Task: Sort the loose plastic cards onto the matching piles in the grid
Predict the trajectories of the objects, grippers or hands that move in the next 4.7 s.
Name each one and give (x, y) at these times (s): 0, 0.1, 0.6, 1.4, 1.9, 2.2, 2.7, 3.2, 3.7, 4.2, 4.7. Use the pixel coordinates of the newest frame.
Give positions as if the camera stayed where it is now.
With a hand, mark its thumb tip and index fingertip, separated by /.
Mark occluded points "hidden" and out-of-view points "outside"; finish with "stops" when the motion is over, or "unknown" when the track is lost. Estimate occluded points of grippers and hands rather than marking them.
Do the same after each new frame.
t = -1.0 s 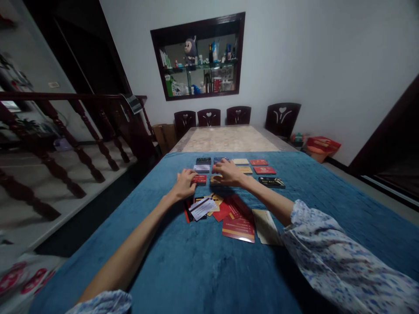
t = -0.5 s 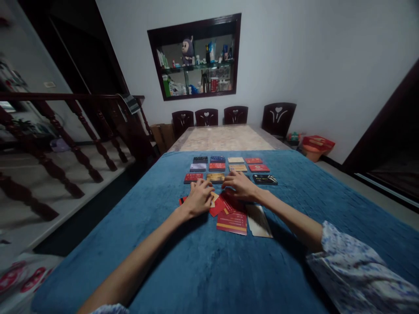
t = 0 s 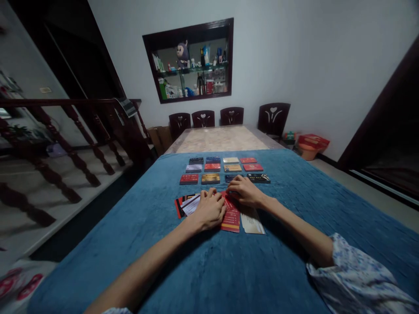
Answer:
red plastic card: (228, 200) (228, 200) (228, 200) (228, 198) (228, 197) (229, 197) (227, 192) (228, 189) stops
left hand: (226, 206)/(224, 206) (227, 206)/(225, 205) (221, 200)/(227, 196) (222, 200)/(224, 201) (222, 202)/(223, 201) (221, 200)/(219, 205) (218, 188)/(224, 191) (216, 192)/(226, 185) (219, 193)/(225, 183) stops
right hand: (230, 194)/(226, 194) (230, 195)/(227, 195) (230, 203)/(230, 198) (231, 206)/(230, 198) (233, 205)/(232, 199) (234, 204)/(232, 199) (237, 189)/(232, 191) (238, 189)/(230, 183) (237, 193)/(230, 182) (236, 193)/(229, 182) (239, 192)/(230, 179)

